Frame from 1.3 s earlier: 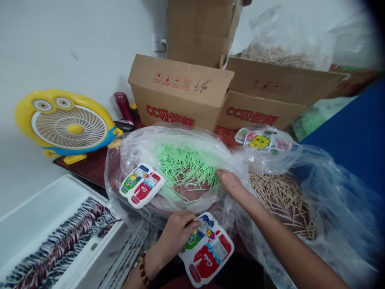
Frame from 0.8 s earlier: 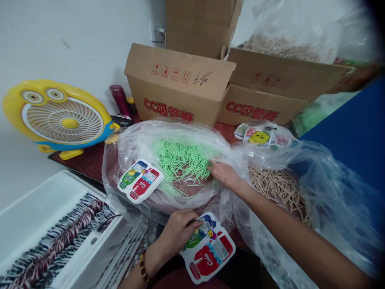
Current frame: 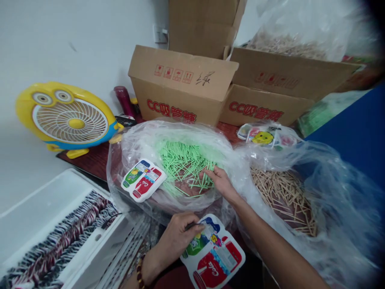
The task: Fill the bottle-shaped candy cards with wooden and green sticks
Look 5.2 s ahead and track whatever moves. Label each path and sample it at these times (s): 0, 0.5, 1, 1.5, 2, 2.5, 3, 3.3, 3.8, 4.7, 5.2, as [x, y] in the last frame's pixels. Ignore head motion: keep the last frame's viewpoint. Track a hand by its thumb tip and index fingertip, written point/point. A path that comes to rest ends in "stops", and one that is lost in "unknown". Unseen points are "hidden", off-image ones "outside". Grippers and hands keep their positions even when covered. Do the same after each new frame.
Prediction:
bottle-shaped cola candy card: [212, 252] [215, 254] [214, 257] [201, 240] [205, 236] [205, 232] [208, 209] [209, 206] [207, 205] [204, 235] [229, 234]
bunch of green sticks: [208, 171] [203, 179] [202, 186] [219, 180] [218, 194] [196, 207] [198, 200] [199, 198] [199, 197] hidden hidden
left hand: [204, 225]/[198, 236] [205, 227]/[199, 240] [203, 228]/[198, 241] [190, 211]/[188, 221] [194, 208]/[191, 217] [195, 205]/[196, 204] [201, 205]/[201, 196] [202, 202]/[202, 200] [201, 202]/[201, 197] [208, 225]/[206, 231] [235, 224]/[228, 228]
right hand: [206, 170]/[201, 173] [199, 182]/[198, 185] [199, 186]/[196, 187] [221, 174]/[216, 172] [220, 188]/[212, 190] [204, 208]/[195, 181] [213, 197]/[212, 202] [213, 196]/[213, 199] [214, 193]/[213, 199] [210, 218]/[213, 225] [255, 206]/[250, 210]

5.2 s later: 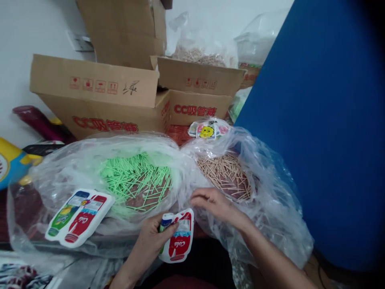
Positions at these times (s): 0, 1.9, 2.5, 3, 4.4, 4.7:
bottle-shaped cola candy card: [177, 235] [186, 236] [188, 237] [186, 238] [199, 233] [208, 231]
bunch of wooden sticks: hidden [234, 175] [228, 179] [232, 179] [242, 182] [236, 189]
left hand: [180, 223]/[177, 229] [191, 222]/[189, 227] [193, 225]/[192, 228] [190, 225]/[190, 227] [207, 221]/[206, 225] [215, 219]/[216, 222]
right hand: [196, 198]/[194, 203] [229, 174]/[227, 173] [226, 177]/[224, 177] [230, 177]/[226, 179] [245, 176]/[242, 176] [240, 182]/[237, 181]

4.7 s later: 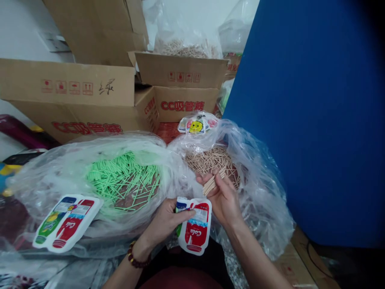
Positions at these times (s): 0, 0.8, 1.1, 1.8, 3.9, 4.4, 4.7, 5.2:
bottle-shaped cola candy card: [192, 225] [191, 212] [189, 211] [176, 202] [155, 198] stops
bottle-shaped cola candy card: [67, 222] [67, 222] [67, 222] [67, 222] [72, 221] [64, 221] [57, 222] [56, 220]
bunch of wooden sticks: [214, 181] [201, 193] [196, 204] [187, 192] hidden [182, 187] stops
bunch of green sticks: hidden hidden hidden hidden hidden [133, 176] [130, 185] [132, 188]
left hand: [196, 212]/[198, 215] [195, 202]/[195, 200] [194, 197]/[194, 196] [181, 195]/[180, 192] [66, 209]/[54, 207] [53, 210]/[45, 211] [50, 207]/[47, 210] [34, 209]/[39, 208]
right hand: [217, 175]/[216, 173] [201, 186]/[196, 181] [197, 195]/[187, 183] [183, 200]/[181, 190] [144, 176]/[140, 179] [129, 181]/[129, 183] [127, 188]/[127, 193] [124, 184]/[126, 186]

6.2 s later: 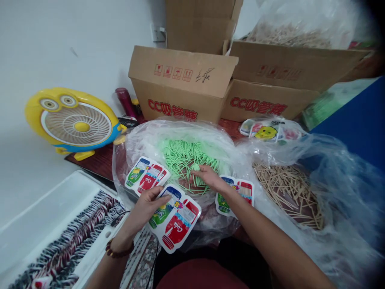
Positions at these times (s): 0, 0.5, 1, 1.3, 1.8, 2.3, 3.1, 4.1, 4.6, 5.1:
bottle-shaped cola candy card: [173, 217] [179, 221] [194, 225] [196, 221] [210, 224] [217, 226] [212, 214] [224, 200] [235, 199] [247, 202]
bunch of green sticks: [197, 174] [196, 176] [207, 178] [210, 177] [222, 177] [229, 186] [211, 183] [214, 188] [224, 188] [235, 190]
left hand: [172, 197]/[171, 196] [178, 199]/[178, 199] [192, 198]/[190, 203] [193, 195]/[191, 202] [201, 199]/[202, 204] [205, 200]/[205, 205] [202, 191]/[203, 192] [219, 195]/[218, 183] [231, 194]/[230, 188] [244, 199]/[241, 190]
right hand: [191, 172]/[193, 177] [190, 172]/[192, 176] [205, 171]/[205, 170] [210, 171]/[208, 169] [225, 171]/[220, 168] [231, 181]/[226, 181] [218, 175]/[208, 169] [227, 182]/[217, 172] [238, 185]/[230, 184] [249, 188]/[247, 191]

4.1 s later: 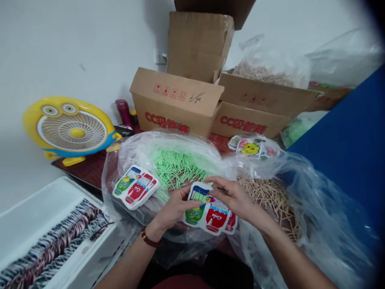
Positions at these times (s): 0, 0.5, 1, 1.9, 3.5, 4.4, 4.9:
bottle-shaped cola candy card: [208, 208] [218, 208] [228, 211] [235, 226] [227, 226] [234, 234] [232, 235]
bunch of green sticks: [199, 197] [208, 198] [218, 200] hidden hidden hidden hidden
left hand: [203, 204]/[204, 193] [214, 203]/[214, 198] [226, 208]/[224, 200] [241, 219]/[233, 203] [233, 217]/[229, 217] [241, 225]/[237, 222] [238, 225]/[235, 223]
right hand: [210, 192]/[202, 182] [221, 195]/[214, 193] [231, 198]/[229, 201] [240, 211]/[237, 211] unknown

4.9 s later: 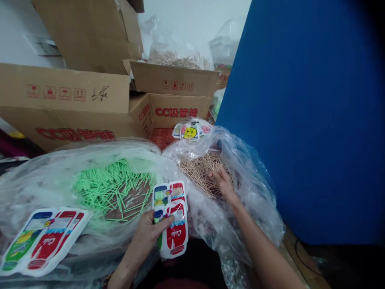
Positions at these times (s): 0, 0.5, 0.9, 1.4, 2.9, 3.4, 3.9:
bottle-shaped cola candy card: [171, 229] [172, 228] [174, 228] [185, 228] [171, 208] [169, 205] [167, 208]
bunch of wooden sticks: [217, 170] [215, 175] [213, 179] [211, 179] [177, 195] [176, 194] [175, 198]
left hand: [175, 216]/[175, 214] [176, 216]/[175, 213] [179, 215]/[178, 213] [188, 215]/[189, 213] [173, 199]/[175, 197] [172, 199]/[170, 194] [172, 202]/[171, 199]

